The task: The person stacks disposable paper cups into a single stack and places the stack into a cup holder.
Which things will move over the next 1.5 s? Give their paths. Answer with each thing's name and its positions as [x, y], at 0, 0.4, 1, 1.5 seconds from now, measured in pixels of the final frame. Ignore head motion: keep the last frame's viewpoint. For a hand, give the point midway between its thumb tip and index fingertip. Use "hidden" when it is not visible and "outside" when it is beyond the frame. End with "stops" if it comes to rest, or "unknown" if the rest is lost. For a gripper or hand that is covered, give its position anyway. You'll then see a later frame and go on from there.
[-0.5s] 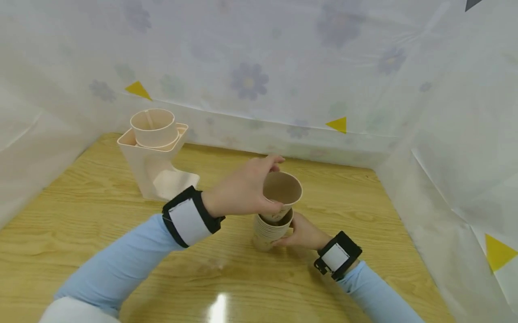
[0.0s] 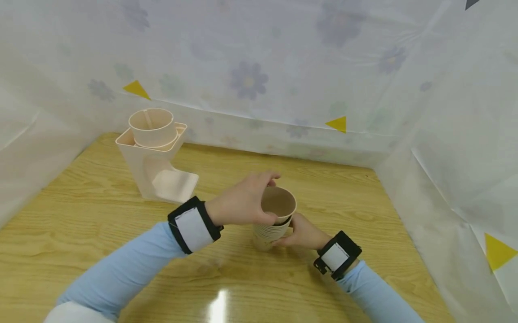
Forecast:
brown paper cup: [277, 208] [276, 213] [273, 213] [268, 200]
stack of brown paper cups: [270, 231] [271, 229] [272, 224] [265, 214]
left hand: [282, 197] [279, 205] [269, 216] [269, 212]

